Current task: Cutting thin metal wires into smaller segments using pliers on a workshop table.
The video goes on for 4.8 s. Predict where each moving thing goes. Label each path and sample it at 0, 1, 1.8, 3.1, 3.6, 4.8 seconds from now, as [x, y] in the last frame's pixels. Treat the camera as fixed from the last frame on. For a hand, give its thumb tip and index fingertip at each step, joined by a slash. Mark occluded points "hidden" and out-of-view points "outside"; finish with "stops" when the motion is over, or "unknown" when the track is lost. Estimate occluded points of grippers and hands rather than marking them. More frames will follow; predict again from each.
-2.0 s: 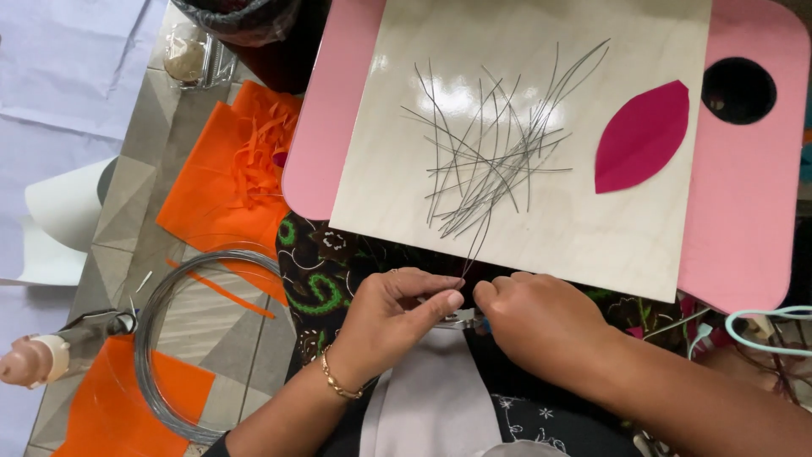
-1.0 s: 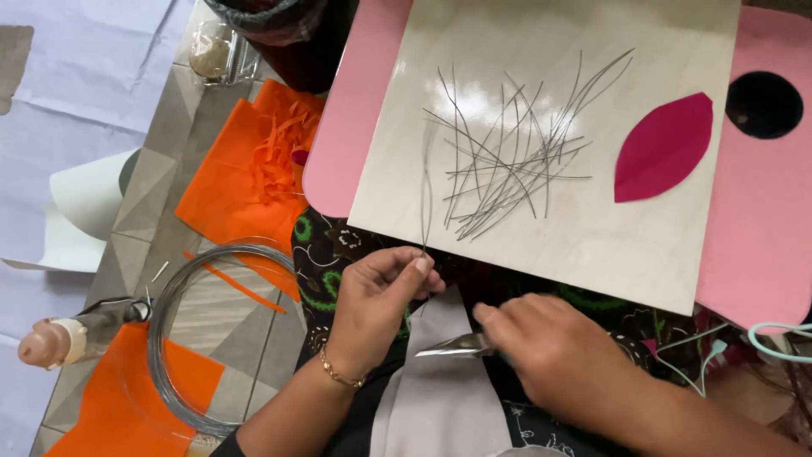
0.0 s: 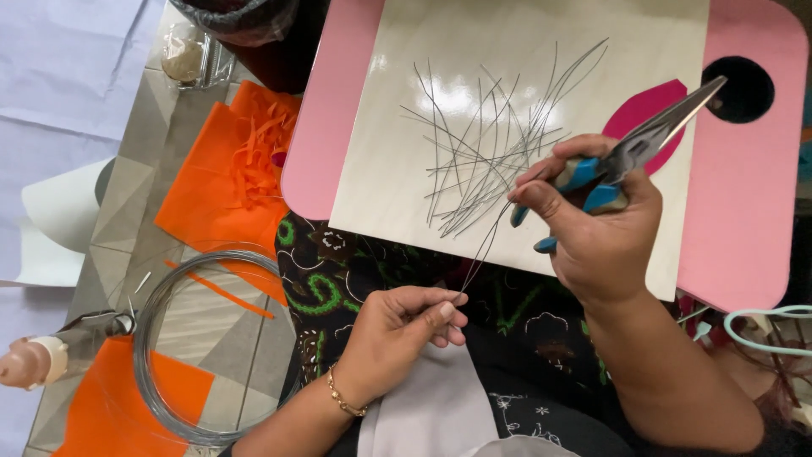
blue-handled needle-nose pliers: [622, 163] [665, 144] [645, 138] [645, 125] [658, 121] [521, 244]
long thin wire strand: [485, 249] [498, 225] [489, 221] [493, 220] [496, 207] [468, 144]
left hand: [452, 307]/[466, 299] [438, 287]/[449, 275] [432, 275]/[435, 278] [439, 274]/[444, 272] [433, 260]/[434, 266] [424, 241]/[428, 245]
right hand: [520, 182]/[551, 159] [570, 147]/[611, 128] [565, 141]/[601, 127] [564, 137]/[599, 116] [578, 123]/[613, 114] [509, 266]/[497, 247]

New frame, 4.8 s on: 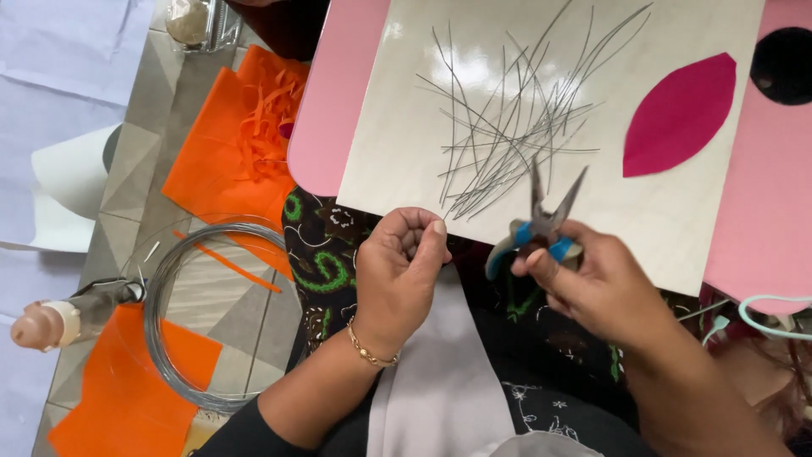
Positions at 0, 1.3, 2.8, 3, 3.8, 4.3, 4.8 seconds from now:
blue-handled needle-nose pliers: [542, 231] [499, 268] [558, 212] [555, 198] [563, 215] [677, 197] [472, 341]
long thin wire strand: [492, 121] [581, 156] [576, 176] [529, 211] [505, 247] [754, 163] [488, 251]
left hand: [439, 224]/[442, 229] [473, 262]/[472, 267] [463, 294]/[480, 302] [461, 284]/[478, 294] [462, 285]/[474, 290] [416, 287]/[432, 296] [454, 250]/[470, 253]
right hand: [528, 255]/[515, 233] [490, 292]/[492, 248] [529, 218]/[542, 226] [576, 189]/[577, 195] [510, 255]/[531, 240] [599, 216]/[627, 208] [454, 365]/[474, 348]

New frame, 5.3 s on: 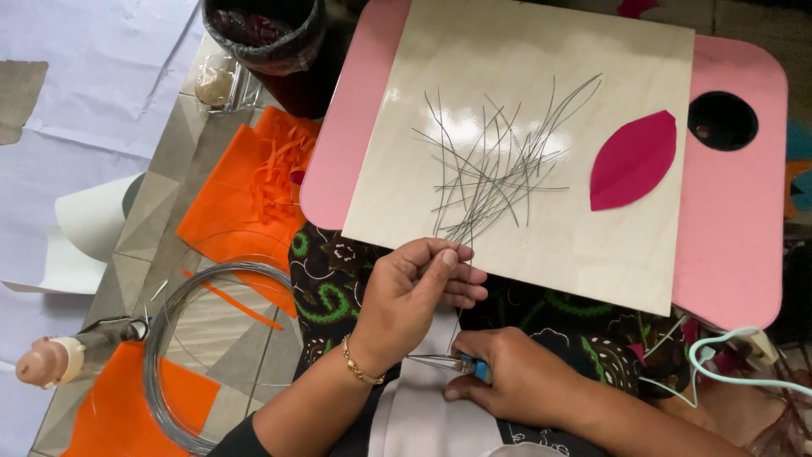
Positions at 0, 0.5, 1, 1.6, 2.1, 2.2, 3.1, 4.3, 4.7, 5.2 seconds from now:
blue-handled needle-nose pliers: [464, 364] [461, 370] [607, 231] [601, 228] [605, 223] [641, 203] [661, 144] [644, 114] [509, 252] [485, 266]
long thin wire strand: [462, 305] [409, 184] [492, 268] [502, 248] [505, 262] [508, 261] [510, 230] [484, 147] [496, 143] [467, 164]
left hand: [453, 255]/[471, 256] [411, 230]/[425, 228] [457, 290]/[477, 254] [459, 305]/[491, 259] [458, 310]/[494, 267] [457, 312]/[487, 279] [444, 278]/[446, 277] [433, 221]/[435, 230] [431, 237]/[434, 242] [417, 243]/[424, 249]
right hand: [444, 393]/[478, 375] [454, 401]/[436, 340] [521, 244]/[551, 216] [516, 241]/[545, 220] [522, 248]/[547, 217] [559, 222]/[583, 194] [586, 147]/[619, 137] [609, 113]/[627, 106] [488, 277]/[494, 261] [464, 288]/[472, 276]

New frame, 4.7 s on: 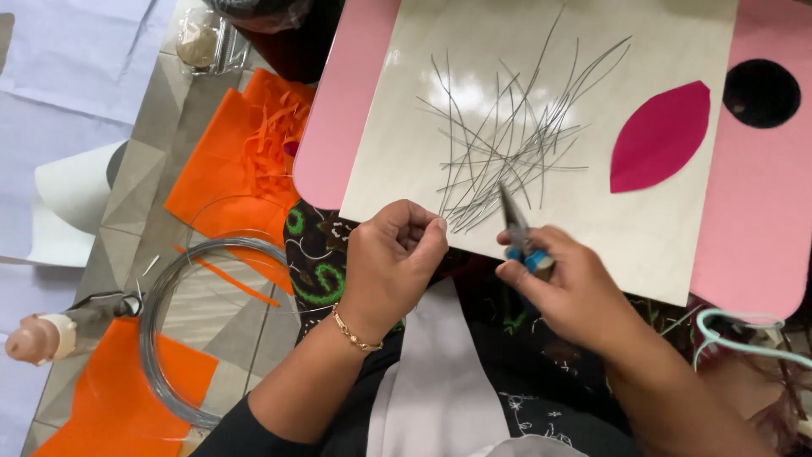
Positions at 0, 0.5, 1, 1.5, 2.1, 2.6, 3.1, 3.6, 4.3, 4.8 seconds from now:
blue-handled needle-nose pliers: [520, 241] [494, 255] [482, 265] [485, 264] [498, 270] [541, 250] [559, 204] [477, 314] [452, 333] [623, 218]
long thin wire strand: [514, 121] [481, 145] [520, 186] [527, 195] [549, 184] [575, 195] [487, 249] [486, 254] [464, 244] [496, 243]
left hand: [437, 225]/[440, 230] [422, 234]/[430, 239] [456, 259]/[460, 264] [461, 261]/[458, 265] [460, 278]/[463, 277] [432, 311]/[435, 306] [439, 306]/[447, 305] [429, 229]/[444, 234] [446, 244]/[462, 214] [443, 269]/[459, 237]
right hand: [497, 268]/[503, 250] [471, 279]/[479, 265] [460, 291]/[470, 257] [469, 291]/[481, 262] [466, 297]/[491, 281] [511, 251]/[522, 260] [559, 202]/[565, 208] [483, 319]/[492, 319] [442, 357]/[444, 308] [544, 232]/[568, 211]

